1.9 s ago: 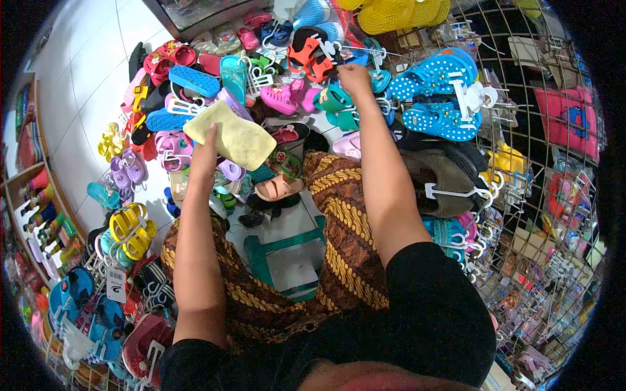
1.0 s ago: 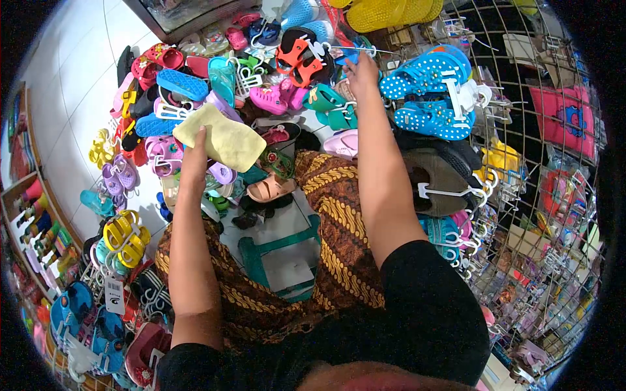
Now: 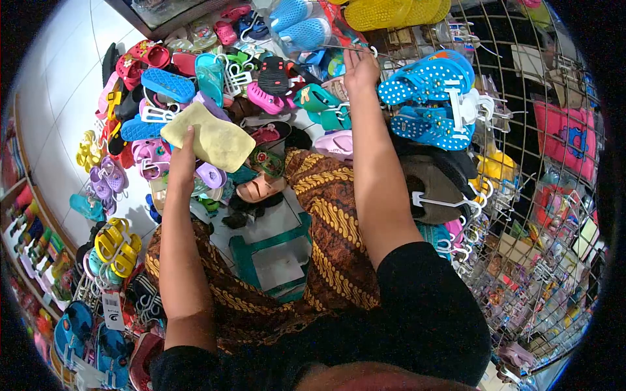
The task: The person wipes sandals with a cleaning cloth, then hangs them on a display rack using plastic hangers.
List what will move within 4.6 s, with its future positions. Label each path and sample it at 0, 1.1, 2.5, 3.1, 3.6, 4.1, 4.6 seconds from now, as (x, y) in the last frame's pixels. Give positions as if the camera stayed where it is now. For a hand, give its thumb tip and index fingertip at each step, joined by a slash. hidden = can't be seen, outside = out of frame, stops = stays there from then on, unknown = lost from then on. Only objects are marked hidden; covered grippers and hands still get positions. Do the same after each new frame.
yellow cleaning cloth: (209, 138) (217, 130) (222, 133) (221, 131) (218, 134) (209, 138) (205, 143)
orange and black sandals on hanger: (279, 75) (279, 75) (279, 75) (279, 75) (279, 75) (260, 80) (249, 86)
metal display hook: (342, 47) (341, 51) (347, 47) (353, 43) (355, 44) (355, 44) hidden
left hand: (191, 127)/(195, 132) (199, 119)/(206, 127) (206, 121)/(208, 127) (204, 120)/(210, 124) (200, 124)/(206, 127) (190, 130)/(197, 133) (185, 135)/(192, 137)
right hand: (365, 47)/(363, 47) (367, 51)/(364, 49) (375, 46)/(368, 45) (351, 47)/(345, 53) (267, 91)/(271, 89) (278, 74)/(281, 76) (277, 71)/(275, 75)

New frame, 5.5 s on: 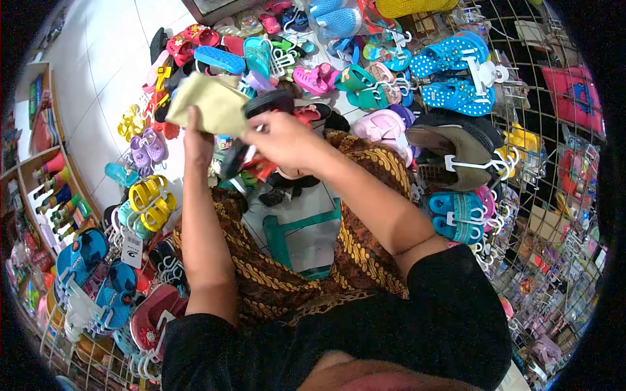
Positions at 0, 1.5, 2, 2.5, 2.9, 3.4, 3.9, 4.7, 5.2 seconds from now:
yellow cleaning cloth: (209, 105) (211, 113) hidden hidden hidden hidden hidden (341, 306) (277, 229)
orange and black sandals on hanger: (259, 137) (245, 135) (243, 133) (223, 128) (184, 133) (202, 141) (267, 210) (391, 312) (401, 314)
small blue sandals on hanger: (344, 47) (344, 47) (325, 53) (292, 60) (305, 124) (298, 100) (293, 171) stops
left hand: (189, 107)/(202, 102) (225, 117)/(238, 107) (217, 119)/(229, 109) (190, 128)/(199, 116) (169, 135)/(177, 123) (183, 141)/(192, 127) (244, 214)/(259, 188) (391, 286)/(401, 271) (367, 266)/(391, 248)
right hand: (245, 139)/(251, 129) (322, 68)/(327, 64) (317, 65)/(322, 66) (349, 66)/(338, 68) (334, 108)/(341, 107) (323, 122)/(324, 102) (364, 149)/(359, 142) (413, 319)/(415, 301) (443, 362)/(446, 346)

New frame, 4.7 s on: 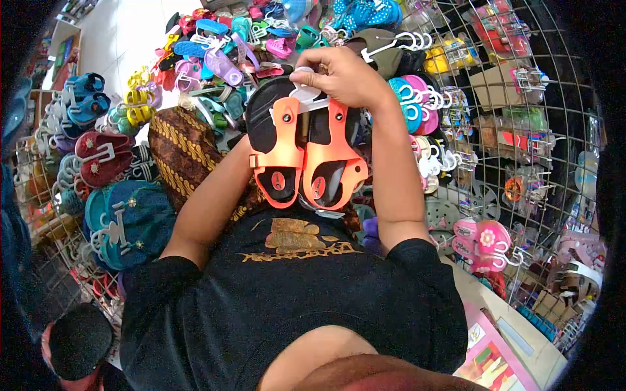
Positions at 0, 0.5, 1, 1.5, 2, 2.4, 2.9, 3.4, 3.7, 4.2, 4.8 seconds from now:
yellow cleaning cloth: (246, 122) (216, 78) (199, 54) (212, 48) (214, 48) (213, 49) (212, 48) (216, 48) stops
orange and black sandals on hanger: (305, 145) (305, 117) (267, 19) (289, 7) (288, 10) (294, 8) (303, 10) (293, 14) stops
left hand: (292, 95)/(305, 91) (267, 73)/(289, 65) (188, 51)/(200, 44) (205, 44)/(212, 46) (206, 44)/(215, 48) stops
right hand: (295, 75)/(301, 73) (311, 52)/(319, 55) outside outside outside outside outside (305, 29)/(326, 22) (311, 31)/(321, 30) (328, 5)/(327, 8) (304, 2)/(305, 4)

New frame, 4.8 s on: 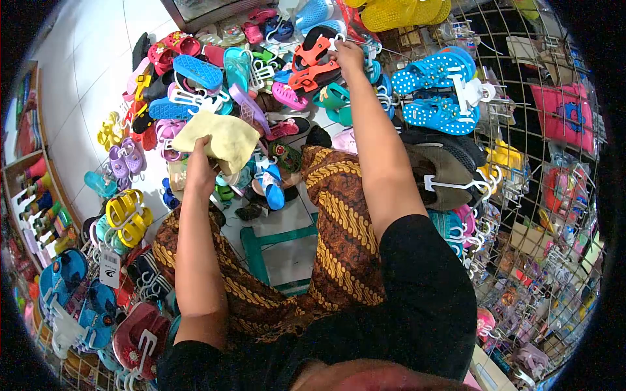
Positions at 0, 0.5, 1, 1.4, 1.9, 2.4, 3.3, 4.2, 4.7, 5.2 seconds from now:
yellow cleaning cloth: (219, 139) (218, 139) (187, 135) (192, 110) (252, 117) (239, 111) (235, 119) stops
orange and black sandals on hanger: (317, 60) (316, 60) (278, 72) (212, 205) (256, 186) (250, 171) stops
teal patterned flip-flops on hanger: (372, 66) (372, 66) (372, 66) (372, 66) (372, 66) (372, 66) (356, 57) (343, 56) (339, 61) (334, 67)
metal display hook: hidden hidden (371, 45) (371, 45) (368, 42) (369, 47) (371, 46) (367, 44) (361, 48) (358, 54)
left hand: (207, 136)/(216, 136) (207, 135)/(217, 136) (174, 138)/(183, 135) (177, 131)/(195, 119) (211, 146)/(230, 135) (214, 142)/(232, 133) (218, 144)/(235, 134) (216, 141)/(233, 131) stops
right hand: (336, 41)/(335, 43) (339, 44)/(335, 48) (301, 49)/(302, 47) (186, 162)/(200, 153) (348, 29)/(339, 32) (389, 49)/(390, 48) (392, 47)/(391, 43) (391, 44)/(382, 42) stops

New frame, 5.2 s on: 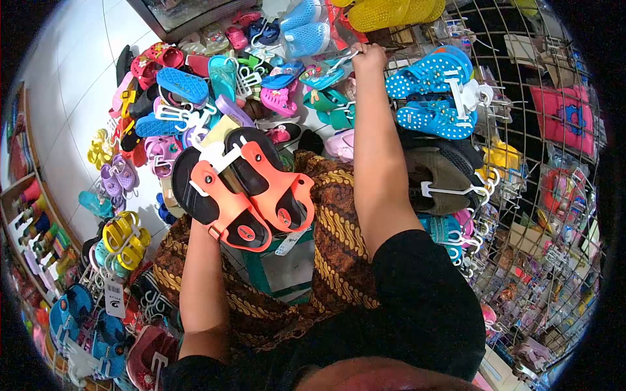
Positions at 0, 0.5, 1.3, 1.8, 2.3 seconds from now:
metal display hook: (347, 56) (349, 57) (358, 50) (358, 48) (352, 44)
right hand: (380, 43)/(375, 43) (382, 46)/(377, 43) (404, 44)/(387, 42) (375, 58)/(372, 50) (388, 18)/(381, 18)

